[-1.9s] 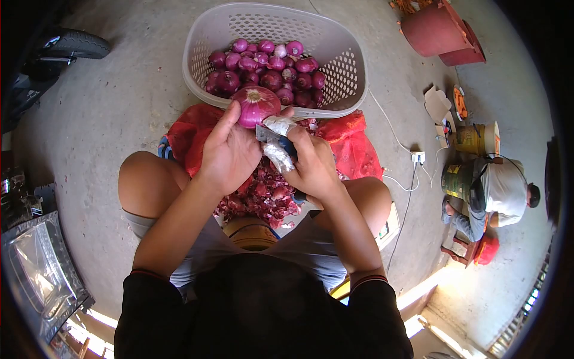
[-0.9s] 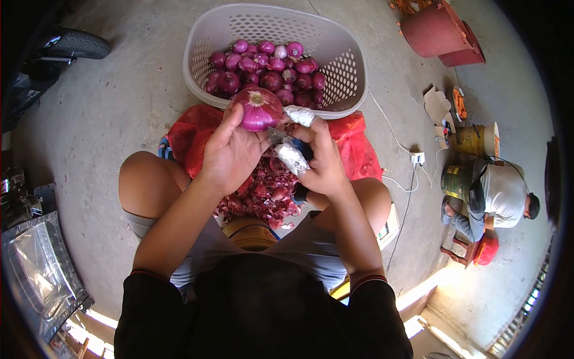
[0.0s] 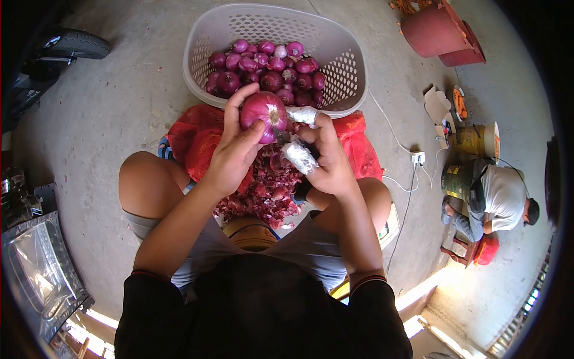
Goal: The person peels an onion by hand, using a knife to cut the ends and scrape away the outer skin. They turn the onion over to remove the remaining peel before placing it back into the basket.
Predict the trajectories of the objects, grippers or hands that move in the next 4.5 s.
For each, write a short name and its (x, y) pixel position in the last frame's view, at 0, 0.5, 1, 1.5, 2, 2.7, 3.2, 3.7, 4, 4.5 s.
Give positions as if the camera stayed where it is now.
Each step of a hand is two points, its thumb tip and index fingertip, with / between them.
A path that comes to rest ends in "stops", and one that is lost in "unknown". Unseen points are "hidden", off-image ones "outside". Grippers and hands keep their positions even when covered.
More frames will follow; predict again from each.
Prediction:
large red onion: (264, 118) (267, 120) (267, 128) (258, 128) (256, 133) (256, 121) (260, 116) (262, 116) (268, 119) (267, 124)
small knife with dark blue handle: (295, 141) (294, 142) (293, 144) (284, 142) (287, 145) (294, 144) (290, 142) (293, 140) (308, 133) (309, 133)
left hand: (260, 121)/(254, 84) (276, 135)/(263, 92) (273, 142)/(271, 100) (269, 137)/(260, 101) (268, 138)/(260, 105) (260, 138)/(250, 89) (244, 116)/(257, 89) (247, 113)/(258, 92) (247, 116)/(264, 96) (245, 117)/(268, 94)
right hand: (290, 153)/(297, 114) (287, 154)/(290, 122) (288, 160)/(291, 127) (282, 161)/(282, 128) (281, 158)/(279, 130) (280, 157)/(293, 121) (279, 157)/(298, 121) (285, 153)/(292, 124) (293, 140)/(308, 111) (296, 139)/(304, 113)

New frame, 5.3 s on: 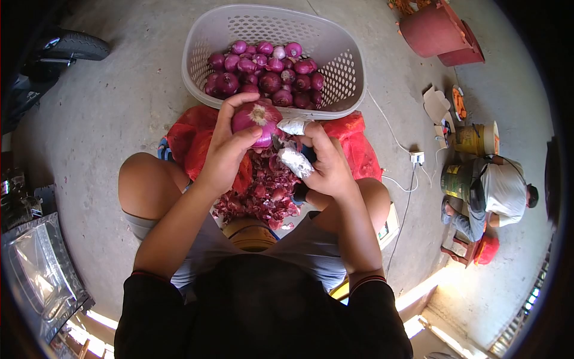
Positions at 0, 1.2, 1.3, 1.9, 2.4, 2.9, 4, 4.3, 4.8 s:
large red onion: (257, 124) (256, 124) (256, 124) (258, 127) (257, 125) (260, 129) (261, 135) stops
small knife with dark blue handle: (296, 146) (293, 143) (296, 139) (297, 142) (302, 143) (301, 139) (299, 144) (309, 140) (297, 147)
left hand: (256, 131)/(255, 94) (254, 130)/(255, 95) (251, 127)/(254, 93) (255, 134)/(258, 95) (254, 130)/(254, 93) (256, 137)/(258, 96) (262, 151)/(263, 101) (259, 152)/(257, 99) (267, 151)/(255, 103)
right hand: (288, 161)/(293, 131) (284, 154)/(284, 129) (286, 151)/(287, 126) (286, 156)/(290, 129) (292, 156)/(301, 122) (290, 152)/(294, 125) (299, 158)/(294, 131) (299, 154)/(298, 124) (295, 164)/(288, 134)

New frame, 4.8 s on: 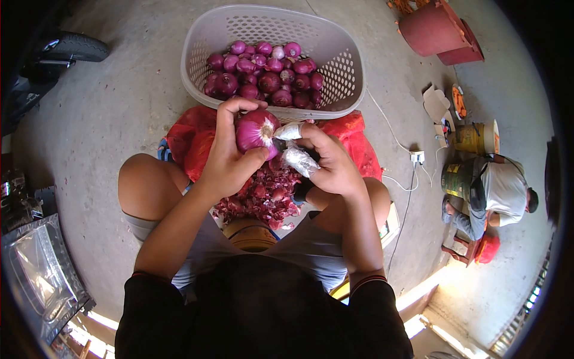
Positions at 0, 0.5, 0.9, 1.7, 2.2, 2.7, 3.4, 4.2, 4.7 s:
small knife with dark blue handle: (296, 147) (306, 134) (296, 147) (297, 146) (292, 142) (289, 131) (307, 141) (294, 143) (307, 134)
left hand: (266, 151)/(254, 103) (257, 153)/(252, 101) (259, 152)/(253, 103) (260, 150)/(248, 101) (258, 148)/(247, 105) (256, 151)/(242, 105) (248, 146)/(244, 102) (251, 151)/(253, 107) (245, 153)/(252, 107)
right hand: (294, 164)/(287, 134) (297, 146)/(299, 117) (292, 162)/(286, 133) (294, 163)/(292, 128) (287, 156)/(284, 128) (279, 143)/(279, 118) (294, 154)/(297, 118) (285, 155)/(286, 130) (296, 146)/(300, 117)

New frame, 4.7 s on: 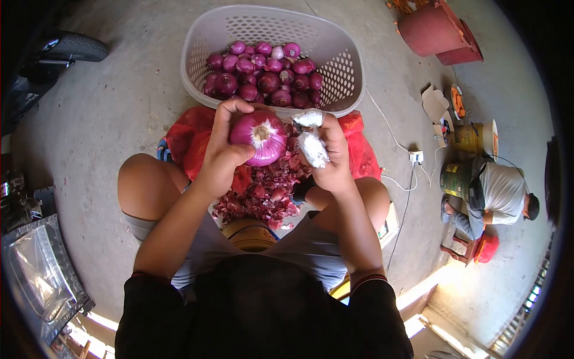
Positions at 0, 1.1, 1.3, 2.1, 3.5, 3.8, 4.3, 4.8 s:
small knife with dark blue handle: (308, 134) (310, 143) (300, 146) (305, 135) (302, 142) (301, 142) (298, 147) (294, 139)
left hand: (246, 152)/(252, 106) (250, 145)/(259, 108) (253, 146)/(263, 107) (249, 141)/(262, 103) (258, 133)/(264, 94) (257, 134)/(265, 95) (253, 134)/(267, 101) (251, 129)/(264, 99)
right hand: (297, 146)/(300, 117) (298, 158)/(304, 122) (291, 159)/(295, 124) (297, 148)/(298, 123) (294, 159)/(295, 130) (294, 157)/(294, 127) (295, 163)/(288, 131) (286, 154)/(287, 125)

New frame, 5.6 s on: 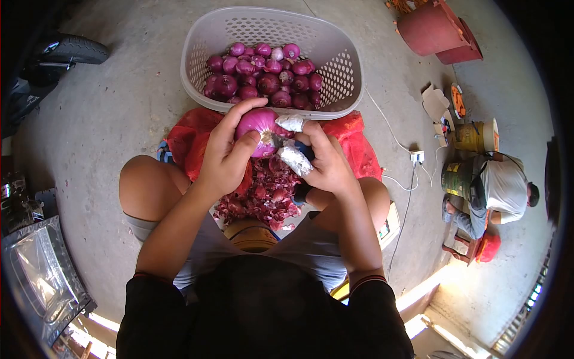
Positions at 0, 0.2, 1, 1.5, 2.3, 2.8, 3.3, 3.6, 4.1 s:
large red onion: (259, 133) (259, 134) (263, 140) (265, 143) (255, 134) (257, 136) (259, 131) stops
left hand: (253, 134)/(264, 100) (254, 135)/(265, 102) (253, 139)/(268, 111) (257, 140)/(271, 113) (246, 131)/(261, 102) (247, 132)/(262, 103) (252, 130)/(261, 98) stops
right hand: (290, 160)/(292, 126) (294, 162)/(290, 128) (299, 167)/(290, 133) (299, 168)/(290, 136) (281, 154)/(282, 124) (281, 156)/(287, 123) (280, 156)/(296, 116) (279, 159)/(294, 120) (280, 153)/(284, 125)

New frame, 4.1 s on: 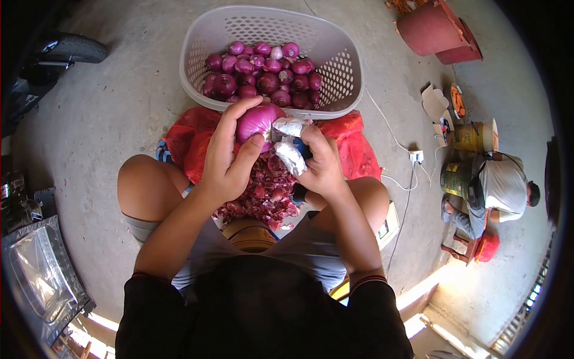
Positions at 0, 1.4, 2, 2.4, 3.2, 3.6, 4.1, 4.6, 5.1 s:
small knife with dark blue handle: (292, 143) (296, 139) (303, 129) (310, 123) (303, 136) (304, 129) (296, 144) stops
left hand: (258, 136)/(257, 100) (253, 130)/(254, 96) (249, 133)/(255, 97) (233, 132)/(248, 93) (234, 133)/(248, 93) (232, 133)/(248, 96) (254, 136)/(263, 103) (251, 137)/(263, 106) (248, 134)/(259, 103)
right hand: (279, 153)/(283, 125) (283, 152)/(288, 124) (290, 140)/(297, 112) (300, 132)/(305, 104) (286, 152)/(288, 120) (290, 143)/(298, 115) (291, 162)/(293, 128) (287, 159)/(289, 128) (292, 164)/(291, 128)

